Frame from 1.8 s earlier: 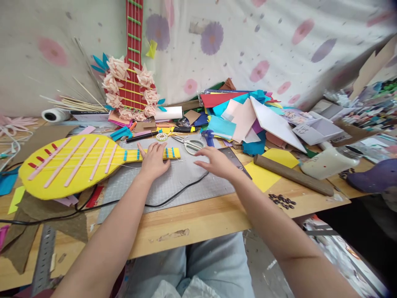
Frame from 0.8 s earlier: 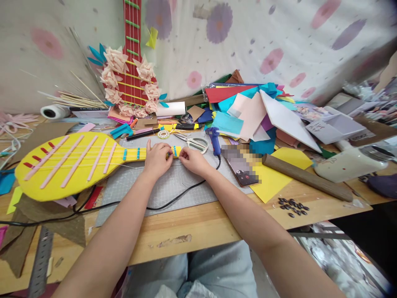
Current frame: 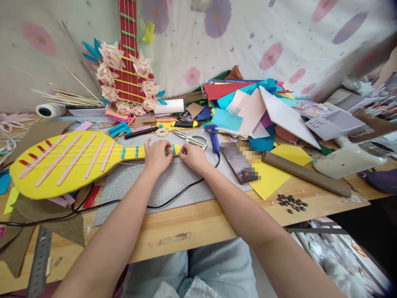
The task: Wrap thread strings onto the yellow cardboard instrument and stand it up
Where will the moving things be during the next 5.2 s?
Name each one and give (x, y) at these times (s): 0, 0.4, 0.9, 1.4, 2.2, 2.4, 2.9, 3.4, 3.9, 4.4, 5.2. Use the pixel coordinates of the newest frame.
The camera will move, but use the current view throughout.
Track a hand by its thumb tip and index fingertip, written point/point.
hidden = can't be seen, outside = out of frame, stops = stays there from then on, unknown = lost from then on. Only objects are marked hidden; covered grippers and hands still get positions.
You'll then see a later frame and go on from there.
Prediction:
left hand: (171, 150)/(171, 148) (170, 150)/(171, 148) (168, 148)/(171, 147) (162, 152)/(162, 152) (161, 150)/(162, 152) (161, 149)/(163, 150) (172, 151)/(167, 145) (171, 149)/(169, 145) (171, 151)/(170, 144) (170, 152)/(168, 143) (171, 151)/(173, 150)
right hand: (181, 152)/(181, 154) (181, 149)/(181, 150) (182, 148)/(181, 149) (180, 146)/(184, 150) (173, 146)/(172, 147) (178, 145)/(170, 141) (175, 148)/(166, 145) (172, 148)/(165, 148) (172, 147)/(166, 144) (174, 148)/(170, 145) (174, 149)/(171, 146)

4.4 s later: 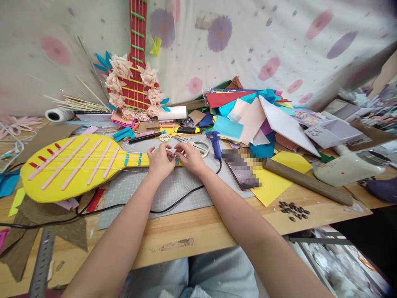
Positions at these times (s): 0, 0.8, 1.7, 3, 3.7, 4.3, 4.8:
left hand: (173, 157)/(172, 148) (174, 156)/(177, 155) (175, 158)/(175, 160) (174, 159)/(175, 160) (173, 157)/(173, 159) (172, 157)/(173, 159) (175, 158)/(177, 150)
right hand: (177, 153)/(173, 150) (177, 154)/(174, 151) (182, 160)/(175, 153) (182, 158)/(178, 149) (184, 156)/(181, 149) (185, 156)/(184, 150) (181, 157)/(178, 150)

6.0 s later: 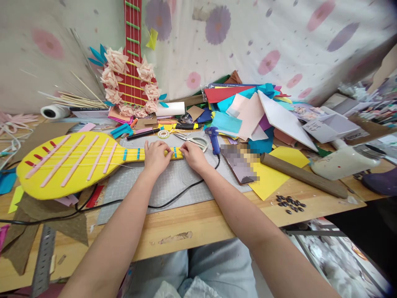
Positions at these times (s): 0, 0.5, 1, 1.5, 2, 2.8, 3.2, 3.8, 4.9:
right hand: (181, 149)/(181, 151) (181, 150)/(183, 149) (181, 150)/(182, 150) (181, 150)/(182, 150) (180, 149)/(180, 151) (176, 151)/(170, 152) (176, 150)/(170, 151) (175, 148)/(172, 147) (179, 152)/(173, 146)

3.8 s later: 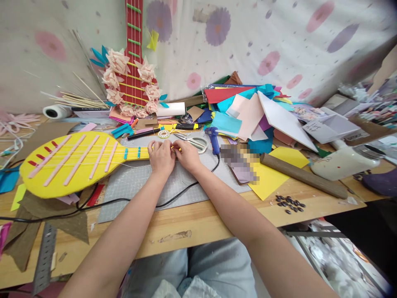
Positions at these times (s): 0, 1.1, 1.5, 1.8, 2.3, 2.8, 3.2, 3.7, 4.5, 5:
right hand: (175, 148)/(172, 147) (179, 152)/(173, 146) (179, 153)/(175, 145) (178, 155)/(175, 146) (181, 150)/(178, 145) (186, 151)/(180, 147) (179, 152)/(177, 149) (178, 151)/(177, 154) stops

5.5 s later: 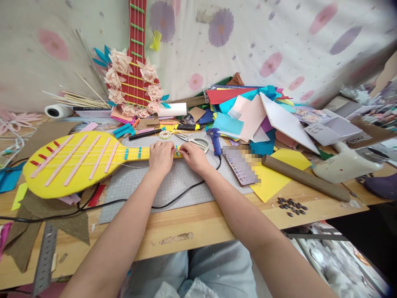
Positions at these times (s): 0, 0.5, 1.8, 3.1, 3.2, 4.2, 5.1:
left hand: (174, 149)/(174, 150) (178, 154)/(173, 150) (178, 152)/(172, 150) (175, 156)/(175, 152) (176, 156)/(175, 152) (175, 156)/(174, 153) (169, 155)/(169, 156)
right hand: (181, 150)/(180, 152) (179, 152)/(178, 154) (178, 149)/(179, 152) (176, 152)/(173, 154) (176, 152)/(174, 155) (173, 154)/(175, 157) (178, 151)/(178, 154)

